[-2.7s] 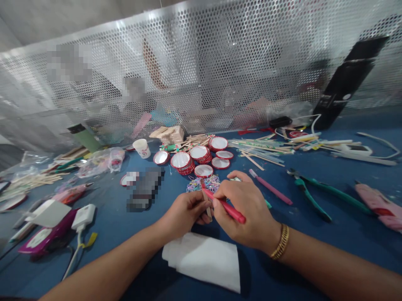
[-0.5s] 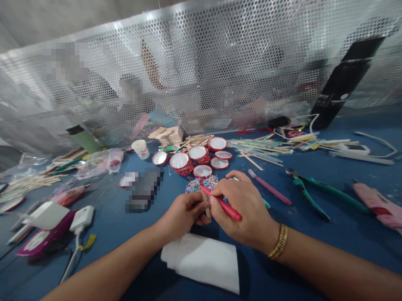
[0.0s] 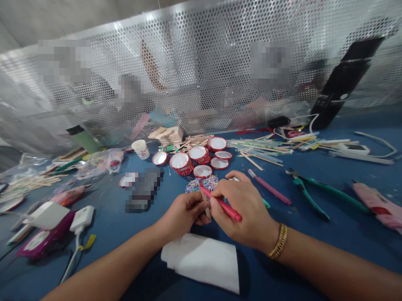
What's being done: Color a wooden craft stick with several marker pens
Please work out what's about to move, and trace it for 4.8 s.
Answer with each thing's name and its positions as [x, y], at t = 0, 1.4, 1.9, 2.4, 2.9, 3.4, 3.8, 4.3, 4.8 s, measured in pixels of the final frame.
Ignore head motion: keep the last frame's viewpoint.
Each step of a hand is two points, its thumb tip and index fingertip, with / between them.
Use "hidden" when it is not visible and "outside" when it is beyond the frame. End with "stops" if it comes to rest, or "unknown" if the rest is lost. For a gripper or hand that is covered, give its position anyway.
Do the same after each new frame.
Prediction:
red marker pen: [220, 203] [225, 191] [229, 187] [230, 188] [226, 190] [230, 196] [227, 200] stops
right hand: [214, 198]/[215, 203] [216, 189]/[210, 182] [221, 183]/[217, 180] [222, 184]/[217, 181] [219, 188]/[212, 183] [222, 192]/[222, 195] [220, 196]/[220, 199] stops

